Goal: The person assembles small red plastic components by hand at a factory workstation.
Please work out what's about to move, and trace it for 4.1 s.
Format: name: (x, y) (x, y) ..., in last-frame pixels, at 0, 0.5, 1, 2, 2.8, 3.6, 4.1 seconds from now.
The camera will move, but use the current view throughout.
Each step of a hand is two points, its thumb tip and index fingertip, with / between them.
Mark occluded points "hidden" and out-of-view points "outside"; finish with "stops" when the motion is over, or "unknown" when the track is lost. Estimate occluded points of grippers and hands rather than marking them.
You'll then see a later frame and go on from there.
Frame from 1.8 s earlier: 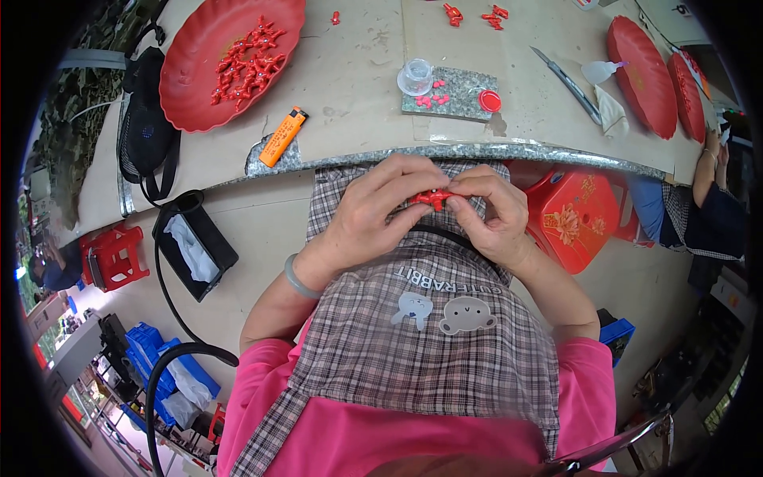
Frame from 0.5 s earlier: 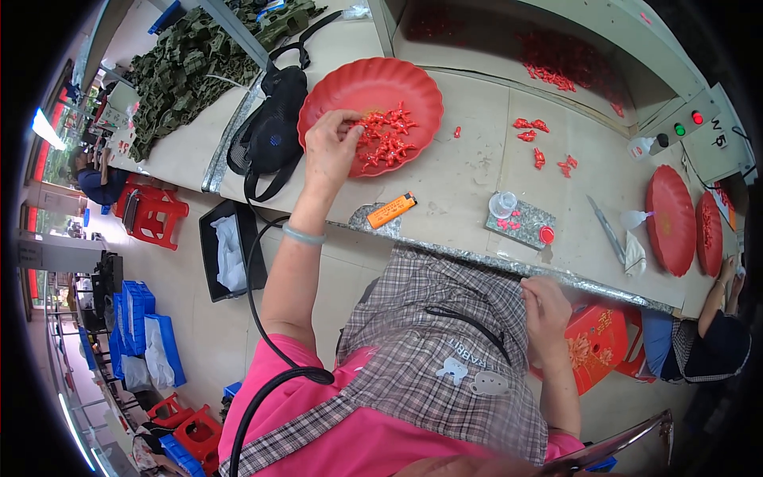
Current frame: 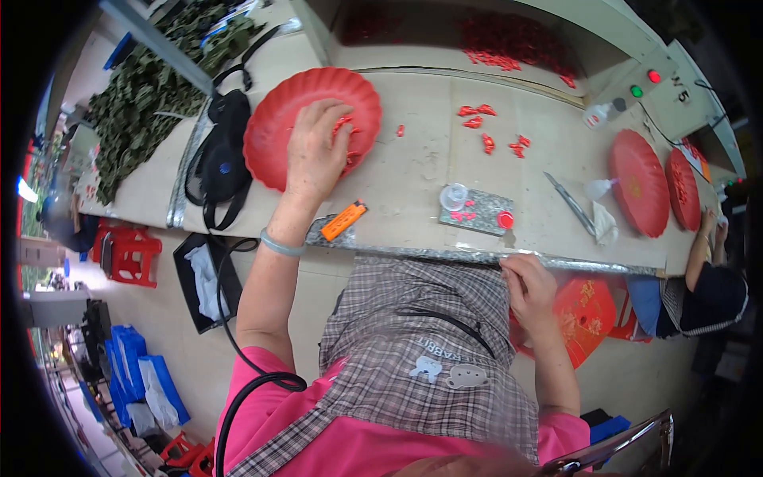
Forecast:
left hand: (344, 127)/(347, 110) (482, 143)/(494, 142) (473, 154)/(478, 147) (476, 159)/(487, 145) stops
right hand: (510, 267)/(507, 260) (546, 187)/(543, 181) (493, 100)/(490, 93) (380, 29)/(382, 14) (366, 33)/(367, 31) (404, 33)/(411, 19) (402, 21)/(410, 15)

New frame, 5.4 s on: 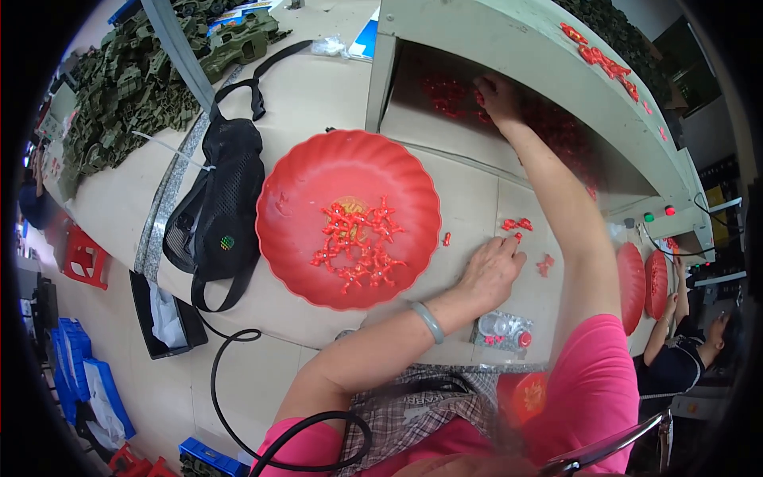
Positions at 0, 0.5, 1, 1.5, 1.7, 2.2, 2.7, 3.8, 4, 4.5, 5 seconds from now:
red plastic figurine body: (517, 237) (515, 240) (514, 242) (512, 244) (517, 239) (472, 326) (480, 376) (472, 383) (471, 383) (479, 388) (482, 394)
handful of small red plastic parts: (482, 100) (460, 226) (458, 243) stops
small red plastic limb: hidden hidden hidden hidden hidden (541, 254) (560, 279) (485, 387) (484, 389) (497, 381) (511, 374)
left hand: (506, 267)/(515, 262) (510, 266)/(518, 255) (506, 269)/(510, 257) (516, 251)/(517, 241) (519, 239)/(515, 228) (469, 324)/(478, 312) (475, 376)/(487, 361) (477, 387)/(475, 381) (477, 388)/(474, 382) (479, 386)/(487, 379) (479, 391)/(487, 384)
right hand: (475, 79)/(478, 77) (449, 211)/(454, 208) (462, 217)/(463, 217) (569, 259)/(566, 253) (550, 273)/(551, 265) (538, 261)/(543, 258) (566, 280)/(566, 275) (486, 392)/(486, 384) (485, 392)/(485, 384) (499, 385)/(499, 378) (513, 376)/(513, 369)

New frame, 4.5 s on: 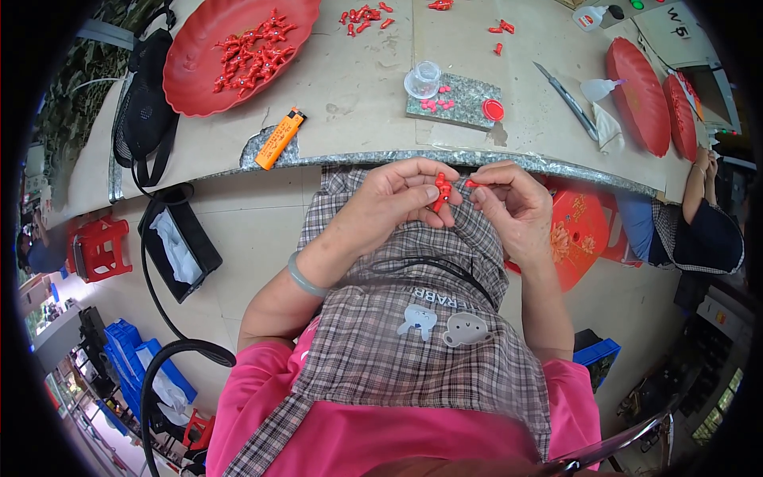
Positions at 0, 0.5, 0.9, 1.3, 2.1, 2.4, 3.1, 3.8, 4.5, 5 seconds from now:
red plastic figurine body: (441, 191) (444, 197) (447, 196) (448, 195) (437, 189) (440, 193) (441, 193) (440, 180) stops
small red plastic limb: (471, 184) (490, 172) (501, 159) (511, 132) (499, 114) (497, 115) (501, 115) (509, 119) (460, 173) (456, 178)
left hand: (439, 186)/(454, 179) (437, 191)/(450, 182) (436, 185)/(447, 176) (436, 189)/(453, 180) (438, 189)/(450, 179) (438, 195)/(451, 184) (440, 195)/(455, 180) (437, 183)/(452, 166) (435, 180)/(446, 160) (437, 189)/(442, 172)
right hand: (476, 190)/(473, 177) (496, 175)/(490, 163) (503, 158)/(498, 152) (517, 134)/(511, 127) (512, 118)/(505, 108) (514, 119)/(506, 109) (516, 120)/(508, 109) (517, 121)/(516, 116) (472, 179)/(469, 172) (464, 185)/(463, 176)

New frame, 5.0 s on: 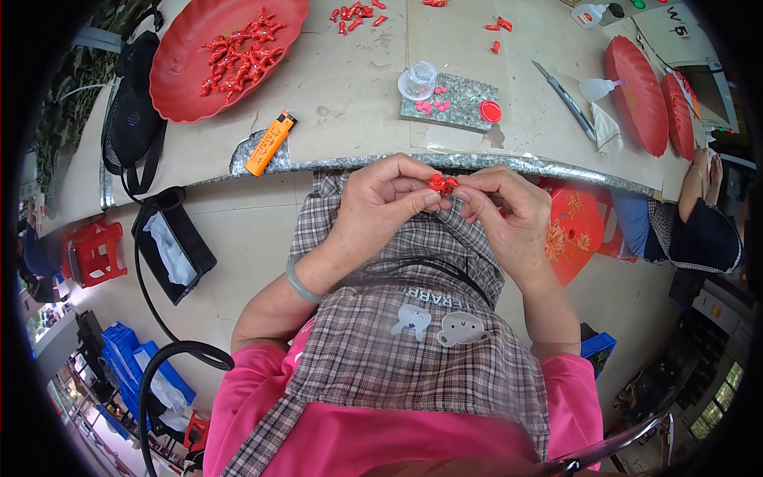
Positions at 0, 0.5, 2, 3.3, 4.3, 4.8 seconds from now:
red plastic figurine body: (439, 184) (438, 186) (431, 203) (435, 201) (433, 205) (433, 216)
small red plastic limb: (452, 182) (450, 187) hidden (448, 207) (445, 210) hidden
left hand: (432, 193)/(437, 176) (432, 195)/(437, 178) (424, 204)/(429, 192) (429, 210)/(434, 193) (428, 209)/(433, 200) (427, 217)/(432, 211)
right hand: (460, 190)/(459, 181) (455, 196)/(458, 186) (435, 214)/(446, 204) (441, 218)/(451, 203) (451, 216)/(451, 202) (457, 227)/(449, 211)

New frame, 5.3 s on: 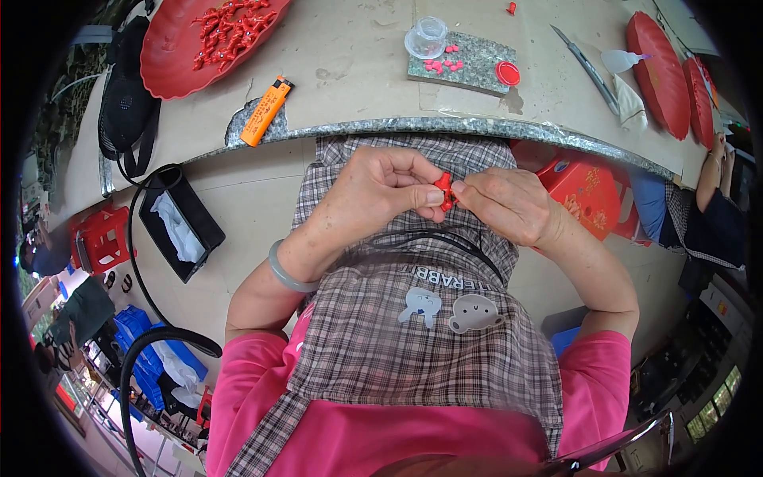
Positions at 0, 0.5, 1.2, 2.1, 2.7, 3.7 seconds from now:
red plastic figurine body: (445, 190) (447, 187) (447, 180) (440, 178) (439, 173) (449, 181)
small red plastic limb: hidden hidden (464, 189) (458, 182) (453, 177) hidden
crumpled white cloth: (631, 104) (631, 104) (631, 104) (631, 104) (631, 104) (488, 184)
left hand: (439, 193)/(445, 184) (439, 189)/(444, 183) (437, 186)/(445, 169) (429, 179)/(441, 166) (424, 173)/(438, 162) (440, 180)/(452, 164)
right hand: (468, 204)/(459, 187) (471, 203)/(463, 185) (453, 195)/(463, 175) (453, 181)/(455, 172) (487, 164)/(491, 154) (487, 186)/(491, 171)

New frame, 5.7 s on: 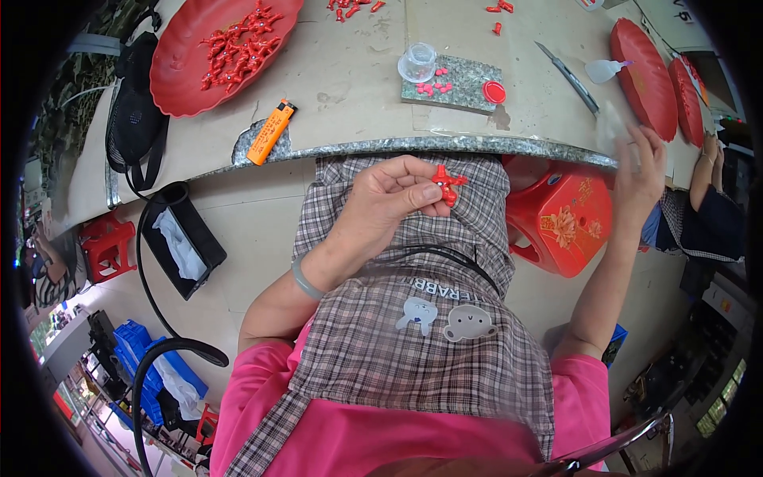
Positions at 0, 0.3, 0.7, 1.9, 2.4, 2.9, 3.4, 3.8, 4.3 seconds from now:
red plastic figurine body: (444, 185) (445, 189) (451, 194) (451, 193) (422, 176) (405, 171) (401, 175) (410, 187) (408, 183)
small red plastic limb: (459, 181) (459, 182) (466, 196) (464, 196) (436, 175) (417, 171) hidden hidden hidden
small red plastic limb: outside outside outside outside outside outside (468, 121) (450, 188) (453, 189)
left hand: (433, 187)/(440, 173) (432, 188)/(441, 177) (442, 202)/(446, 186) (445, 201)/(448, 188) (420, 190)/(417, 168) (411, 192)/(414, 161) (420, 186)/(425, 162) (443, 193)/(438, 180) (442, 190)/(439, 185)
right hand: (624, 138)/(632, 126) (511, 188)/(518, 156) (465, 203)/(467, 187) (463, 202)/(463, 188) (418, 15)/(411, 7) (392, 5)/outside (477, 120)/(471, 108) (462, 179)/(455, 178) (460, 193)/(451, 182)

